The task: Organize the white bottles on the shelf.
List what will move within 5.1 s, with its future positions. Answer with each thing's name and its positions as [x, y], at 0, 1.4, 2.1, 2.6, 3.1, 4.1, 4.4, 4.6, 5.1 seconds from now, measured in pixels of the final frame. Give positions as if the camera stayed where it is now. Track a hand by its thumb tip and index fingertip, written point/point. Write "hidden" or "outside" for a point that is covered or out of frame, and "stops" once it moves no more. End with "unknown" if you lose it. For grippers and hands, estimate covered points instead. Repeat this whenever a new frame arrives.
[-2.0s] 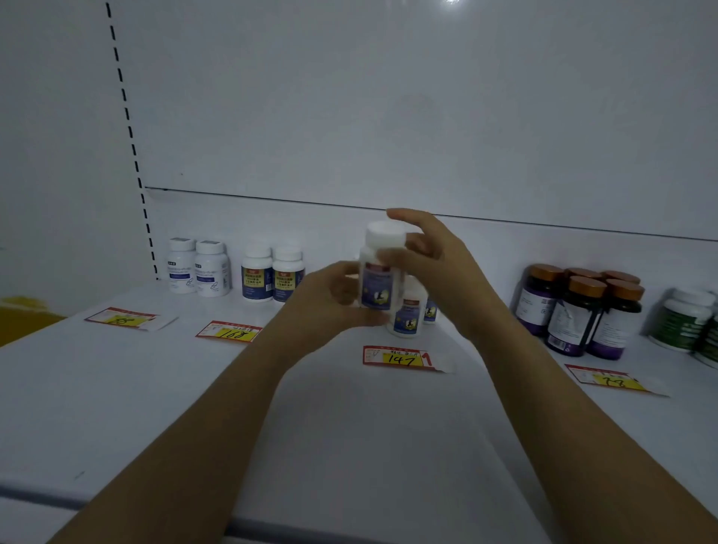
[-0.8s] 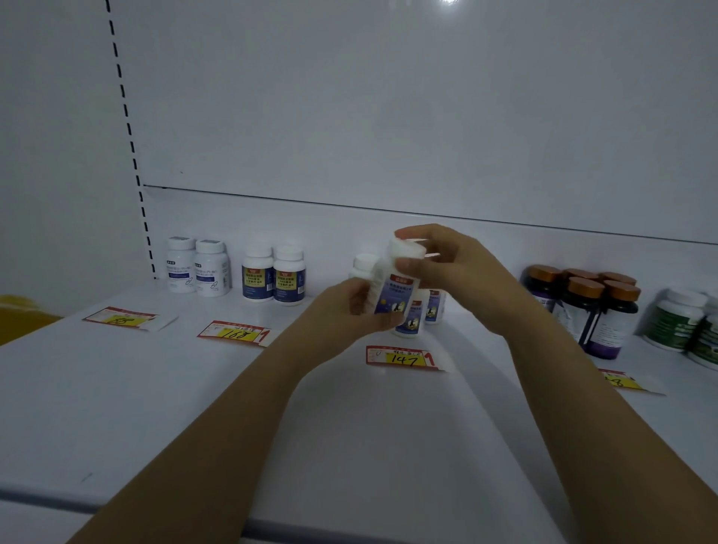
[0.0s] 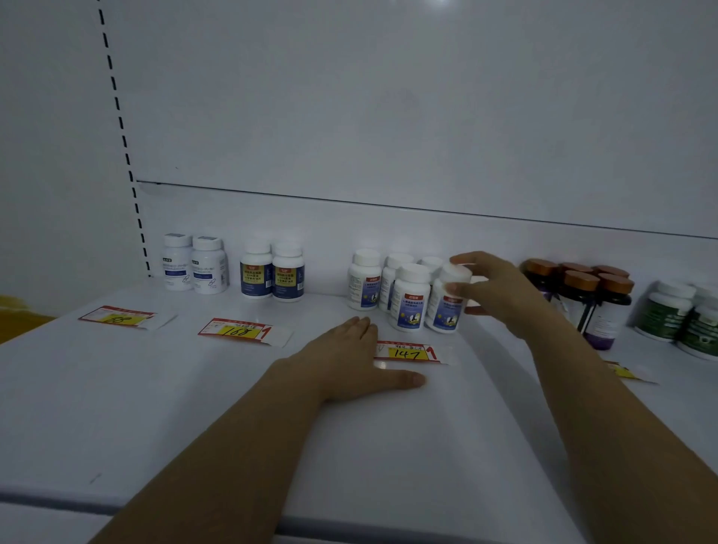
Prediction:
white bottle with blue label: [365, 280] [342, 237] [401, 291] [406, 278] [406, 276] [404, 273] [407, 277] [390, 259] [375, 246]
left hand: [421, 378]/[379, 318] [413, 335]/[373, 307] [417, 339]/[400, 311] [422, 330]/[415, 299] [422, 323]/[404, 292] [419, 315]/[390, 282] [411, 315]/[394, 286] [386, 299]/[373, 259] [374, 279]/[358, 233]
right hand: [448, 288]/[448, 265] [342, 210]/[352, 195] [407, 245]/[391, 250] [417, 244]/[404, 230] [417, 238]/[403, 226] [411, 235]/[398, 231] [411, 244]/[397, 239] [387, 257]/[392, 222] [369, 261]/[374, 210]

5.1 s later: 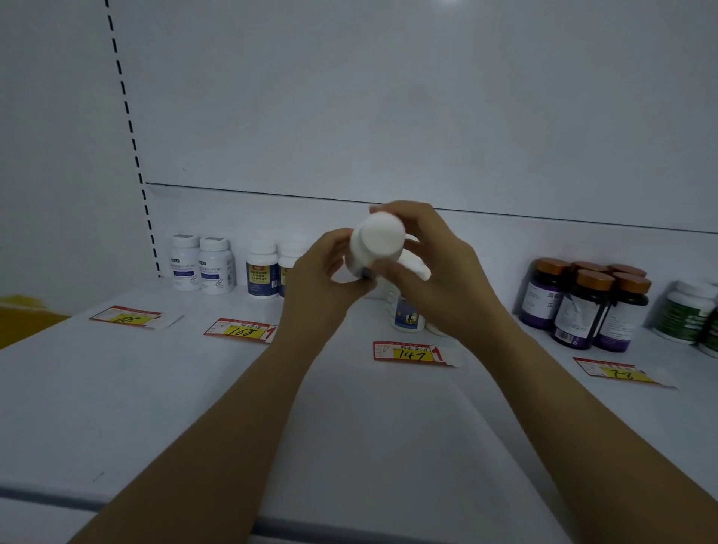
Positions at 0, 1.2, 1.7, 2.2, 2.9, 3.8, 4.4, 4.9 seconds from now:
white bottle with blue label: [375, 246] [400, 280] [362, 245] [367, 280] [372, 267] stops
white bottle with blue label: [392, 278] [392, 278] [392, 278] [397, 257] [404, 225] [413, 284] [419, 282] [414, 275]
left hand: [378, 279]/[361, 233] [401, 317]/[391, 287] [420, 352]/[367, 299] [420, 377]/[376, 311] [424, 358]/[373, 307] [411, 336]/[419, 304] [425, 336]/[425, 292] [431, 324]/[418, 284]
right hand: [372, 261]/[376, 209] [403, 243]/[403, 221] [366, 220]/[365, 204] [363, 256]/[367, 243] [407, 191]/[406, 177] [423, 242]/[413, 248] [422, 240]/[424, 240] [419, 246]/[414, 225]

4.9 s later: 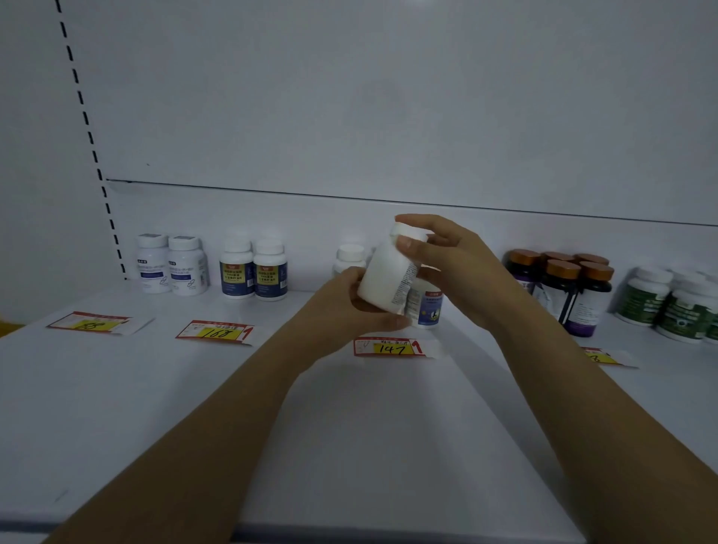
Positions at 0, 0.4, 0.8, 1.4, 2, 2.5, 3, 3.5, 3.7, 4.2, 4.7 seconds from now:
white bottle with blue label: [392, 269] [396, 276] [393, 277] [395, 274] [387, 277] [350, 258] [401, 288] [395, 275] [390, 266] [389, 272] [381, 215]
left hand: [410, 318]/[396, 278] [409, 319]/[381, 274] [410, 317]/[387, 279] [409, 318]/[395, 282] [400, 318]/[388, 278] [349, 275]/[332, 230] [395, 274]/[403, 307] [393, 294]/[395, 292] [395, 318]/[394, 279] [394, 319]/[384, 277] [408, 347]/[364, 303]
right hand: [396, 240]/[390, 219] [406, 234]/[403, 227] [400, 234]/[392, 226] [404, 243]/[394, 230] [395, 247]/[387, 224] [340, 282]/[352, 232] [393, 237]/[385, 270] [401, 236]/[389, 245] [402, 235]/[388, 220] [393, 236]/[391, 226] [380, 184]/[383, 177]

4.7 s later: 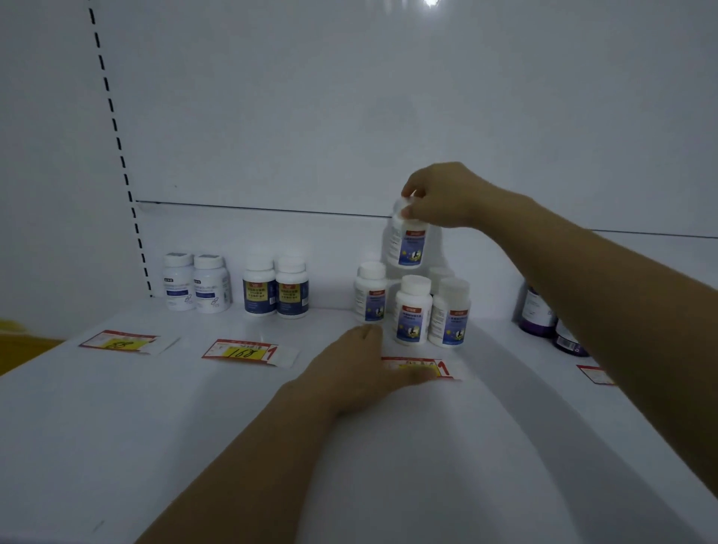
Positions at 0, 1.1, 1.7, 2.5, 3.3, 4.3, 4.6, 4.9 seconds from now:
white bottle with blue label: [407, 236] [394, 288] stops
white bottle with blue label: [439, 277] [434, 284] [425, 255] [407, 309] [415, 302] [427, 295] [428, 303] [435, 301]
left hand: [436, 369]/[387, 321] [436, 393]/[385, 328] [429, 346]/[401, 303] [427, 347]/[406, 306] [440, 347]/[421, 305] [441, 336]/[406, 298] [445, 347]/[428, 305] [443, 347]/[427, 309]
right hand: [404, 203]/[405, 195] [426, 278]/[438, 270] [404, 212]/[425, 213] [411, 251]/[403, 261] [420, 251]/[411, 250] [426, 252]/[415, 236] [427, 261]/[412, 244] [427, 262]/[419, 239]

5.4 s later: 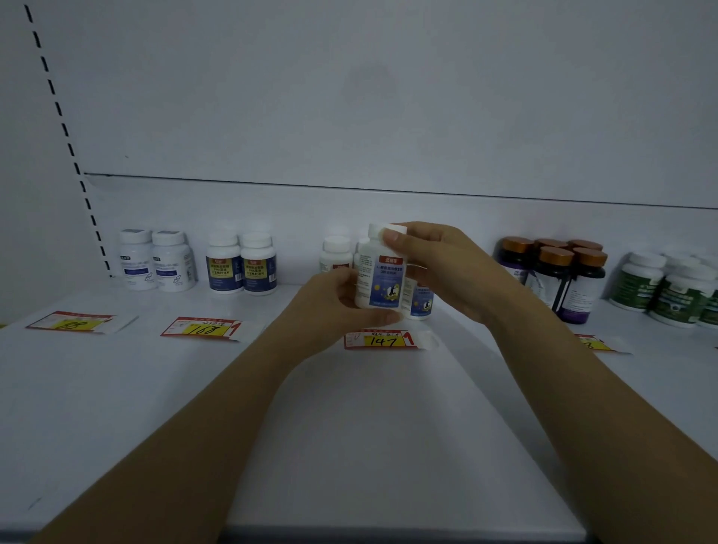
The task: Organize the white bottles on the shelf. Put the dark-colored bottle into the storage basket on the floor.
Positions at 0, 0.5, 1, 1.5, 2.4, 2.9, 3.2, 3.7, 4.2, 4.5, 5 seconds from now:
white bottle with blue label: [381, 268] [344, 263] [374, 254] [377, 299] [383, 272] [412, 216] [399, 250] [404, 246] stops
dark bottle with orange cap: [547, 279] [547, 279] [547, 279] [547, 279] [547, 279] [547, 279] [547, 279] [547, 279] [547, 279] [547, 279] [682, 291]
left hand: [398, 313]/[391, 276] [352, 280]/[339, 237] [392, 289]/[384, 257] [384, 264]/[396, 313] [397, 316]/[388, 285] [403, 368]/[354, 306] [401, 368]/[353, 308] [405, 367]/[355, 297] [555, 344]/[482, 265] [589, 337]/[514, 294] [543, 335]/[500, 310]
right hand: [386, 235]/[372, 240] [337, 290]/[344, 238] [372, 221]/[373, 219] [373, 256]/[371, 280] [382, 236]/[381, 219] [406, 187]/[409, 173] [396, 234]/[400, 225] [422, 224]/[423, 232] [580, 227]/[566, 229] [570, 247]/[562, 232] [552, 250]/[549, 245]

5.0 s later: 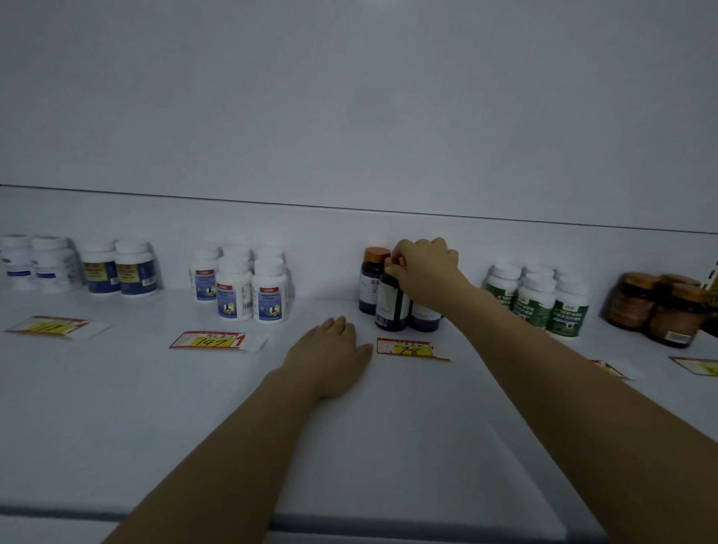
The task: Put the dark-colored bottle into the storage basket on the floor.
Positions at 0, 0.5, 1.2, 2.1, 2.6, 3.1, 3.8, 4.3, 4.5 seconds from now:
dark bottle with orange cap: [393, 296] [371, 261] [373, 278] [274, 285] outside outside outside outside outside
left hand: [370, 340]/[350, 316] [391, 314]/[376, 286] [394, 338]/[377, 294] [233, 347]/[213, 327] outside unknown
right hand: [390, 260]/[399, 255] [374, 214]/[374, 220] [371, 244]/[371, 232] [248, 247]/[263, 234] outside unknown

